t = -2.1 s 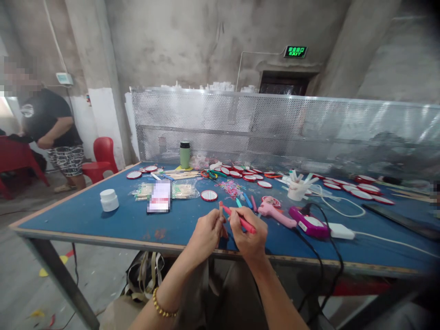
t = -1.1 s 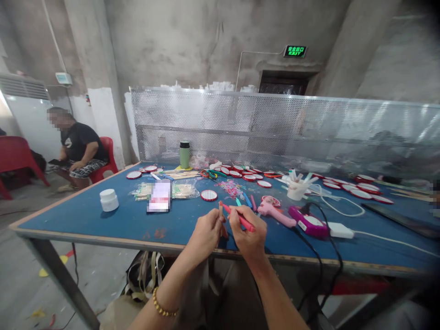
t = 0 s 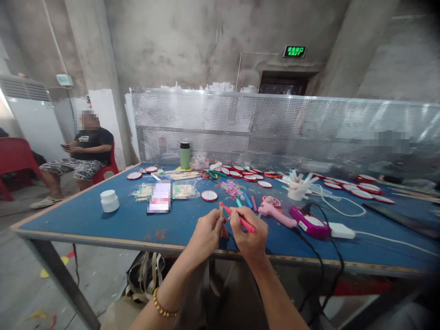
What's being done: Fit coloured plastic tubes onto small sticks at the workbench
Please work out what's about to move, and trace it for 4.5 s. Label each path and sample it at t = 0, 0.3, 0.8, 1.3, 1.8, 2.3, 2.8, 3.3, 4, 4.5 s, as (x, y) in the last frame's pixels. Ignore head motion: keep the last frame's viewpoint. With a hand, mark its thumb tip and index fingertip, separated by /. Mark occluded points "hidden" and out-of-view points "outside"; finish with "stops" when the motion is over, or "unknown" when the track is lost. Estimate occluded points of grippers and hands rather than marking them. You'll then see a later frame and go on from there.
pink-red marker pen: (239, 219) (239, 219) (239, 219) (239, 219) (238, 218) (242, 220) (245, 213) (245, 208) (244, 211) (281, 200)
left hand: (225, 216)/(222, 227) (225, 216)/(222, 228) (225, 217)/(222, 228) (225, 216)/(222, 228) (225, 216)/(223, 228) (226, 217)/(225, 224) (225, 212)/(225, 217) (223, 217)/(222, 221) stops
right hand: (235, 211)/(229, 215) (235, 211)/(228, 215) (235, 211)/(228, 215) (234, 212)/(228, 216) (234, 210)/(227, 214) (237, 211)/(230, 214) (240, 208)/(233, 204) (240, 202)/(233, 202) (239, 206)/(234, 205) (271, 198)/(265, 194)

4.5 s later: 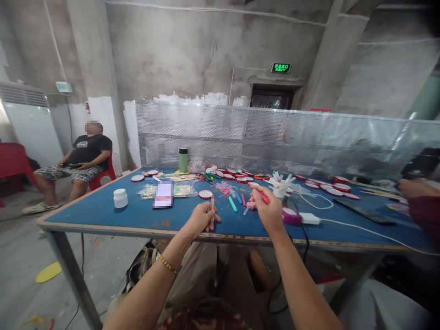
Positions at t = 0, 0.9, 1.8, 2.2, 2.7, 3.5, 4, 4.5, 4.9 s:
pink-red marker pen: (261, 193) hidden hidden hidden hidden hidden hidden (240, 210) (240, 210)
teal marker pen: (232, 204) (232, 204) (229, 198) (231, 194) (233, 189) (235, 197) (235, 194) (263, 189) (266, 193)
left hand: (217, 212)/(216, 212) (217, 210)/(217, 212) (217, 210)/(218, 213) (217, 211)/(218, 213) (221, 206)/(223, 208) (221, 207)/(223, 206) (221, 208)/(223, 208) stops
right hand: (253, 192)/(249, 189) (239, 207)/(239, 205) (232, 201)/(231, 199) (232, 199)/(228, 196) (233, 197)/(228, 196) (235, 196)/(230, 195) (239, 196)/(232, 192) (263, 191)/(265, 184) (264, 187)/(261, 189)

